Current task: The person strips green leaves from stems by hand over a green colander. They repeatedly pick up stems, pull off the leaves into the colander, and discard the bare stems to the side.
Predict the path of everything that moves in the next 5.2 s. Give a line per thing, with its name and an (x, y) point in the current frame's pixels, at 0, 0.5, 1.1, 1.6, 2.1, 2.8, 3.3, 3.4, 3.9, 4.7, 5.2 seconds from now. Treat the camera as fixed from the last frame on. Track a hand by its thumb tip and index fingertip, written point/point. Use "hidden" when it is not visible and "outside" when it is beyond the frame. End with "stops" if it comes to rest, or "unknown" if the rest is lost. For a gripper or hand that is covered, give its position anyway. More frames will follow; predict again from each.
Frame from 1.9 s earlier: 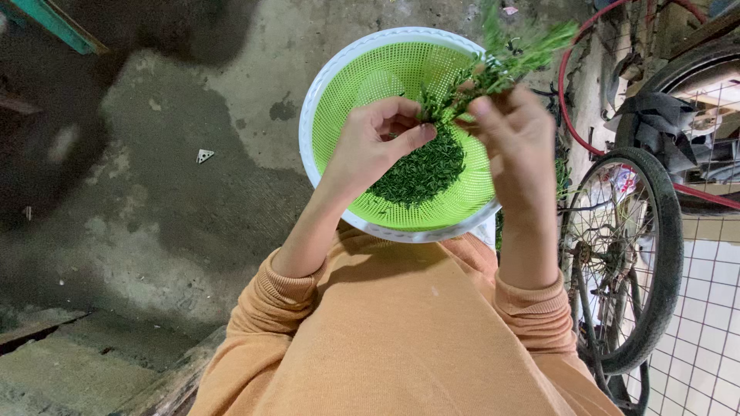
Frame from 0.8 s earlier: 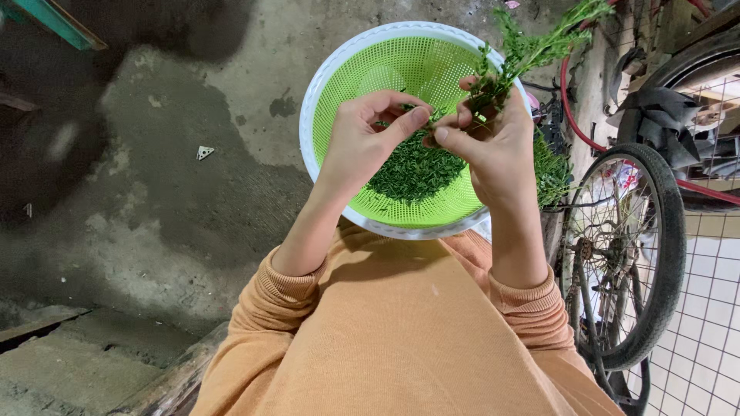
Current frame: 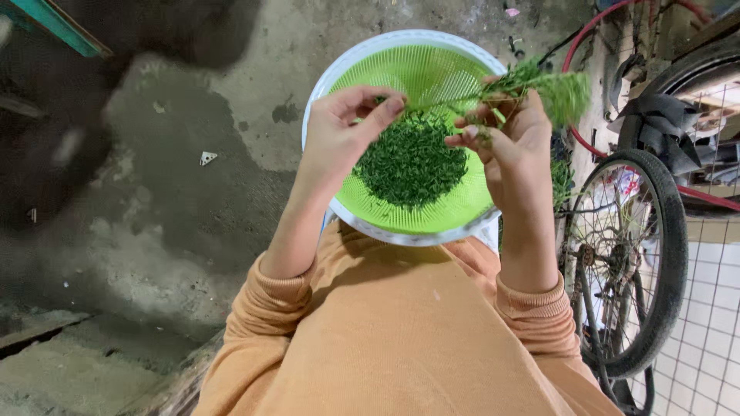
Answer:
leafy green stem: (515, 89) (497, 97) (508, 101) (532, 80) (560, 63) (410, 82) (434, 98) (432, 86) (443, 81) (460, 68) (451, 70)
left hand: (396, 107)/(401, 97) (427, 133)/(428, 123) (431, 146)/(429, 130) (436, 143)/(436, 130) (409, 130)/(409, 107) (429, 127)/(430, 119) (430, 133)/(430, 108) (430, 133)/(427, 111) (427, 128)/(418, 111) (421, 129)/(418, 126) (439, 134)/(433, 127)
right hand: (475, 128)/(489, 85) (472, 117)/(482, 81) (462, 126)/(488, 97) (455, 134)/(496, 94) (470, 126)/(508, 87) (443, 141)/(459, 82) (438, 137)/(462, 77) (442, 135)/(466, 76) (478, 130)/(490, 74) (469, 123)/(503, 79) (466, 124)/(496, 80)

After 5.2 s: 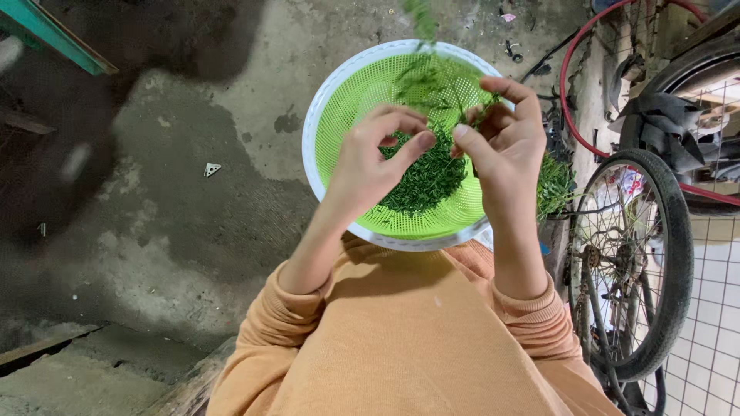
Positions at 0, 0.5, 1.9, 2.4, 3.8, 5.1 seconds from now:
leafy green stem: (442, 79) (431, 95) (401, 139) (399, 136) (396, 137) (405, 136)
left hand: (432, 141)/(427, 134) (413, 132)/(410, 92) (421, 134)/(417, 127) (420, 133)/(415, 127) (415, 129)/(410, 124) (412, 125)/(408, 125)
right hand: (458, 131)/(486, 87) (452, 149)/(472, 93) (432, 145)/(436, 135) (439, 140)/(442, 132) (445, 140)/(448, 119) (441, 140)/(440, 133)

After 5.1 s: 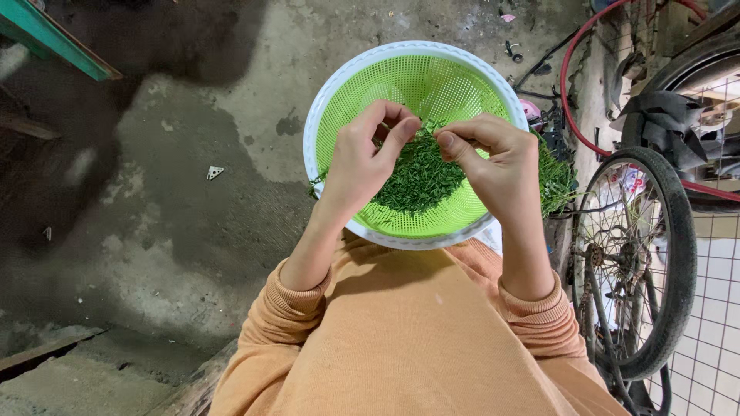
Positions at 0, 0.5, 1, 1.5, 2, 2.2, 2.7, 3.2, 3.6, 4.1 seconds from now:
leafy green stem: (407, 134) (415, 140) (419, 153) (415, 153) (412, 148) (419, 135) (423, 123) (426, 123) (440, 125) (422, 120)
left hand: (414, 122)/(410, 122) (423, 131)/(421, 101) (426, 147)/(426, 123) (405, 121)/(400, 123) (423, 154)/(417, 147) (413, 141)/(410, 134) (420, 135)/(415, 127) (420, 134)/(416, 130) (400, 122)/(400, 114) (416, 128)/(416, 120)
right hand: (443, 137)/(442, 131) (457, 140)/(457, 133) (442, 151)/(441, 143) (448, 148)/(449, 142) (445, 150)/(445, 137) (477, 122)/(479, 116) (457, 123)/(459, 98) (464, 120)/(465, 99) (480, 109)/(475, 103) (426, 143)/(434, 110)

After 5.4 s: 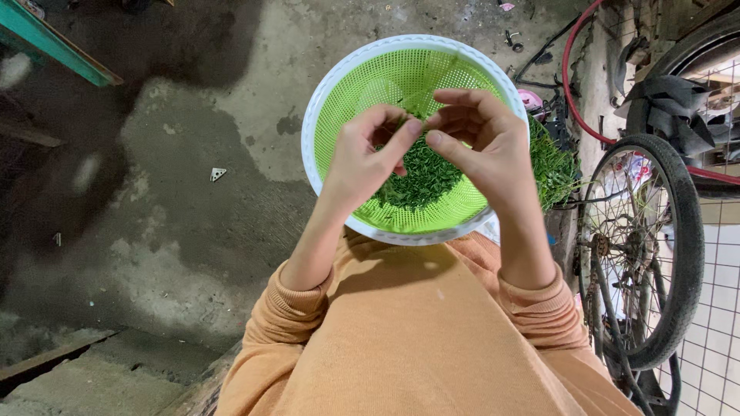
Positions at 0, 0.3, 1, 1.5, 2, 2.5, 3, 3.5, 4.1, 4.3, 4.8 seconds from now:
leafy green stem: (419, 113) (417, 112) (410, 106) (396, 109) (410, 106) (359, 113) (398, 124) (396, 109) (432, 113) (432, 120) (435, 75)
left hand: (416, 126)/(414, 127) (417, 124)/(414, 129) (406, 111)/(404, 116) (403, 109)/(401, 111) (417, 115)/(416, 118) (370, 88)/(372, 96) (415, 119)/(415, 118) (396, 99)/(405, 80) (368, 86)/(320, 38) (426, 120)/(413, 74) (406, 116)/(407, 107)
right hand: (433, 138)/(441, 97) (433, 133)/(446, 105) (449, 127)/(452, 114) (446, 133)/(449, 125) (435, 129)/(438, 116) (485, 118)/(487, 105) (451, 131)/(454, 123) (408, 152)/(415, 103) (454, 133)/(453, 109) (448, 141)/(443, 120) (505, 92)/(519, 74)

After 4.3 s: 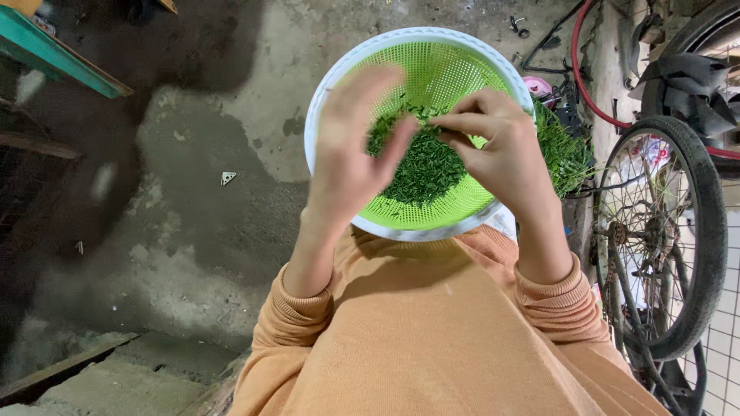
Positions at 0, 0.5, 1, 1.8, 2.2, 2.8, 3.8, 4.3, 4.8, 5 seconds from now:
leafy green stem: (425, 119) (426, 74) (442, 93) (402, 152) (362, 128) (399, 148) (433, 149) (437, 145) (448, 147) (437, 148)
left hand: (417, 120)/(399, 74) (398, 117)/(400, 107) (432, 142)/(428, 127) (403, 121)/(408, 132) (356, 101)/(365, 105) (387, 115)/(388, 135) (396, 117)/(401, 111) (398, 124)/(397, 104) (390, 124)/(383, 113) (410, 137)/(401, 133)
right hand: (443, 139)/(436, 118) (496, 86)/(508, 67) (428, 118)/(435, 110) (406, 138)/(407, 134) (428, 136)/(425, 116) (407, 147)/(400, 143) (428, 132)/(426, 127) (428, 130)/(433, 126) (442, 129)/(444, 125) (432, 135)/(435, 128)

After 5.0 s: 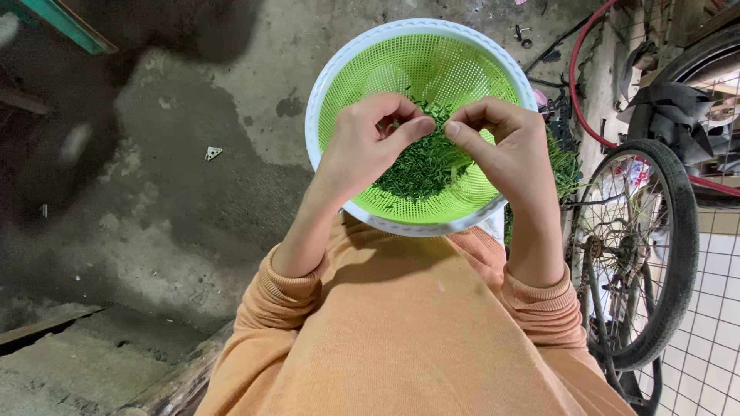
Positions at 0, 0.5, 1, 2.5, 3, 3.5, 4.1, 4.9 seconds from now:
leafy green stem: (453, 141) (456, 131) (433, 113) (558, 60) (450, 70) (470, 69) stops
left hand: (429, 125)/(418, 121) (459, 160)/(445, 111) (431, 113)/(431, 92) (369, 75)/(364, 56) (425, 100)/(424, 102) (433, 109)/(436, 104) (431, 108)/(427, 105) (419, 102)/(420, 99)
right hand: (449, 127)/(453, 120) (464, 107)/(466, 99) (490, 90)/(490, 72) (517, 95)/(511, 89) (454, 121)/(452, 113) (458, 109)/(467, 87) (454, 109)/(474, 85) (474, 102)/(495, 65)

